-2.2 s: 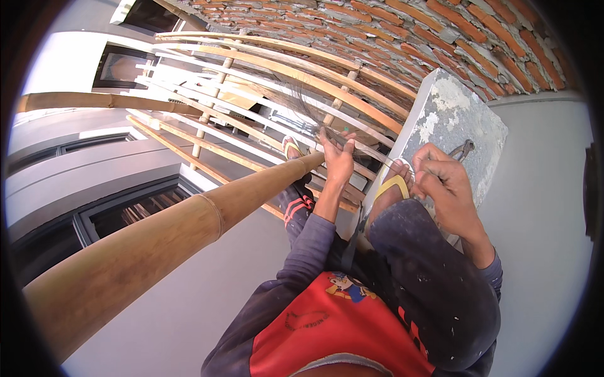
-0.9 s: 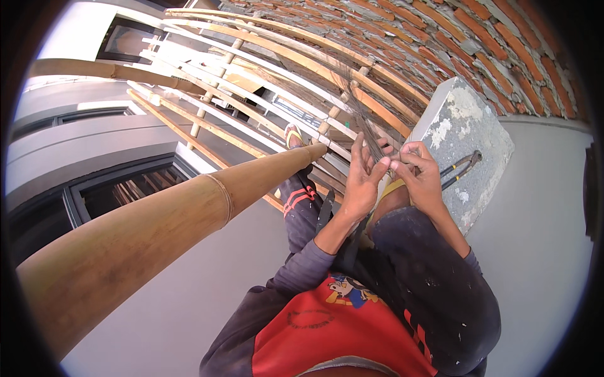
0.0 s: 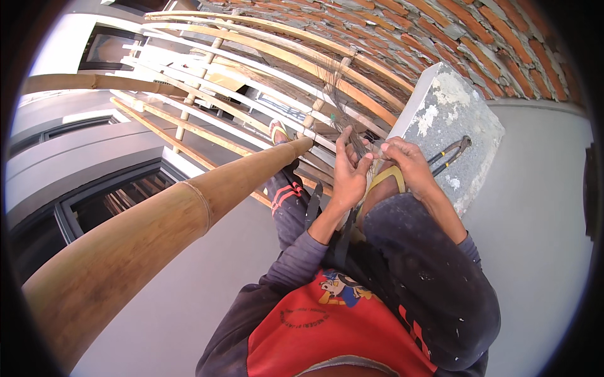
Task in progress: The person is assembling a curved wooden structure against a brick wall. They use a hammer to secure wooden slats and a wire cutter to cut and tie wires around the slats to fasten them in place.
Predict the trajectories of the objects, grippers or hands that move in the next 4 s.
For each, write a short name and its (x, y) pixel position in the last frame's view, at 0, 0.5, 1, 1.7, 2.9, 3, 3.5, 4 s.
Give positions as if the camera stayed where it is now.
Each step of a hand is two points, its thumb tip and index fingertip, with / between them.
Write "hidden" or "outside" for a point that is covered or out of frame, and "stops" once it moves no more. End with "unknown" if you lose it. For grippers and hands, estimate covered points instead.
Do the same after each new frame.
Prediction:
large looped bundle of gray tie wire: (349, 134) (349, 126) (311, 120) (315, 108) (321, 122) (322, 123) (316, 121) (314, 127)
small bunch of thin wire strands: hidden hidden (419, 133) (460, 123) (353, 147) stops
left hand: (371, 157)/(350, 129) (362, 150)/(343, 126) (326, 137)/(309, 122) (305, 132)/(290, 113) (308, 148)/(292, 122) (310, 148)/(293, 121) (325, 146)/(307, 119) (325, 144)/(308, 119)
right hand: (386, 149)/(383, 157) (375, 150)/(377, 163) (461, 128)/(456, 154) (519, 93)/(495, 90) (334, 155)/(333, 143) (333, 158)/(332, 144) (337, 148)/(335, 138) (339, 150)/(336, 140)

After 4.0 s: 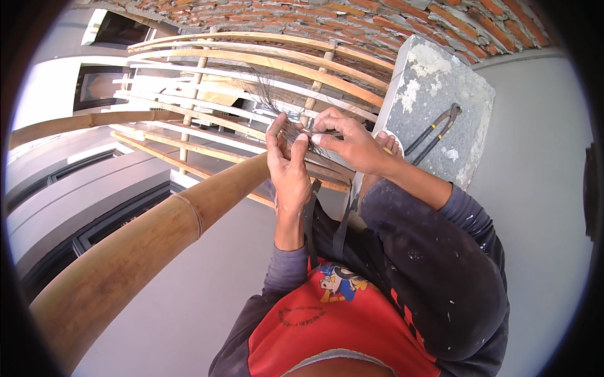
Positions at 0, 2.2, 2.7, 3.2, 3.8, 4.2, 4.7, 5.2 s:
large looped bundle of gray tie wire: (288, 123) (452, 114) stops
small bunch of thin wire strands: (328, 132) hidden hidden (300, 106) (316, 102) (298, 100) (278, 72) (322, 83)
left hand: (300, 136)/(282, 117) (443, 188)/(458, 177) (458, 179)/(454, 174) (256, 86)/(306, 67) (205, 69)/(210, 51) (185, 53)/(194, 38) (282, 85)/(291, 62) (315, 121)/(337, 92)

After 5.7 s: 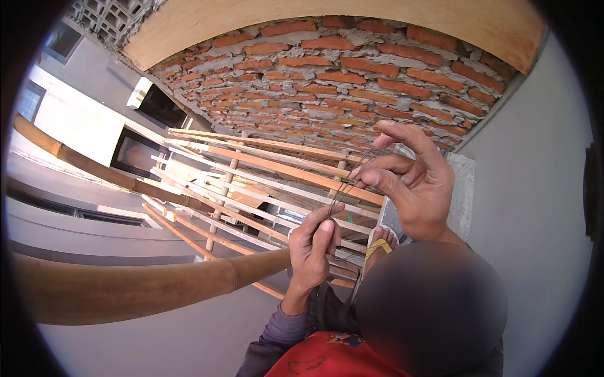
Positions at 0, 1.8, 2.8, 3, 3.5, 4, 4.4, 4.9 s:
small bunch of thin wire strands: (335, 200) (319, 180) (321, 198) (306, 178) (339, 141) (329, 112) (323, 143) (316, 167)
left hand: (327, 222)/(338, 204) (309, 195)/(324, 180) (261, 92)/(285, 75) (210, 100)/(229, 81) (235, 105)/(241, 93) (240, 114)/(250, 106) (240, 135)/(245, 125) (215, 162)/(219, 154)
right hand: (371, 174)/(375, 129) (338, 165)/(325, 153) (338, 215)/(323, 194) (380, 208)/(370, 189) (431, 164)/(427, 159) (425, 113)/(418, 110) (417, 144)/(411, 140) (397, 170)/(389, 165)

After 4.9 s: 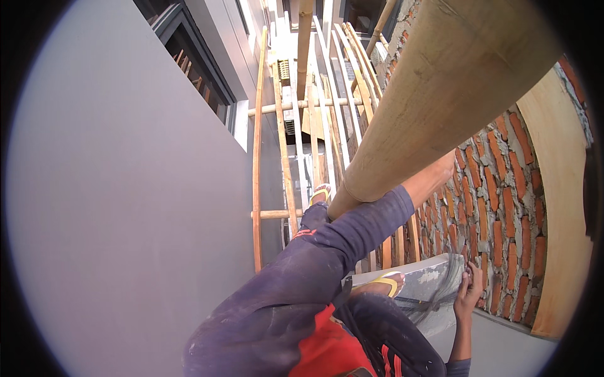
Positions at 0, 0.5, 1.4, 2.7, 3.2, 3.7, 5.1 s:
small bunch of thin wire strands: (464, 217) (494, 229) (465, 236) (447, 238) (440, 235) (452, 249) (446, 242)
left hand: (441, 121)/(449, 124) (452, 146)/(458, 147) (467, 147)/(474, 148) (429, 176)/(434, 181) (440, 141)/(444, 139) (439, 203)/(442, 202) (404, 184)/(408, 185)
right hand: (469, 274)/(469, 267) (531, 291)/(532, 283) (465, 294)/(464, 288) (478, 283)/(478, 278) (446, 299)/(443, 294) (511, 278)/(512, 272) (492, 280)/(502, 279)

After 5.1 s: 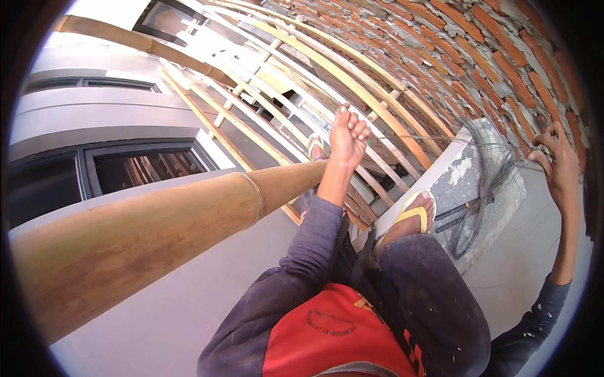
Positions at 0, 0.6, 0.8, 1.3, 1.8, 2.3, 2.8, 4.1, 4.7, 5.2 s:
small bunch of thin wire strands: (439, 139) (436, 128) (436, 145) (434, 142) (421, 111) (415, 100) (416, 105) (437, 113) (423, 155) (393, 161)
left hand: (342, 106)/(349, 102) (331, 101)/(336, 91) (337, 110)/(342, 102) (326, 88)/(330, 83) (310, 64)/(310, 55) (292, 67)/(296, 62) (293, 63)/(299, 57) (347, 108)/(346, 101) (326, 93)/(330, 88) (308, 85)/(310, 79)
right hand: (532, 155)/(546, 145) (543, 180)/(536, 166) (529, 189)/(520, 179) (535, 182)/(531, 174) (521, 166)/(517, 159) (512, 160)/(511, 143) (505, 172)/(496, 161) (545, 149)/(537, 129) (525, 196)/(523, 191) (482, 264)/(474, 259)

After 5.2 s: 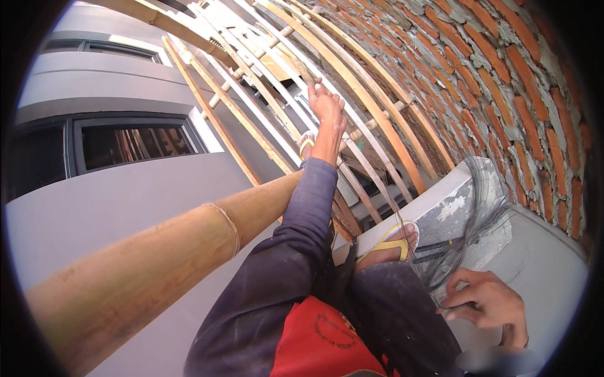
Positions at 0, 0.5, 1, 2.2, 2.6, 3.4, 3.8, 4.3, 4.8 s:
small bunch of thin wire strands: (392, 198) (417, 185) (445, 149) (486, 127) (442, 185) (482, 162) (407, 212) (462, 140) (431, 153)
left hand: (319, 86)/(323, 79) (324, 82)/(326, 74) (346, 73)/(354, 71) (331, 13)/(345, 12) (309, 44)/(321, 43) (339, 74)/(347, 66) (282, 58)/(285, 48) (312, 67)/(325, 60) (289, 55)/(297, 48)
right hand: (450, 319)/(445, 313) (479, 259)/(482, 259) (539, 190)/(541, 182) (559, 204)/(560, 198) (511, 322)/(510, 312) unknown

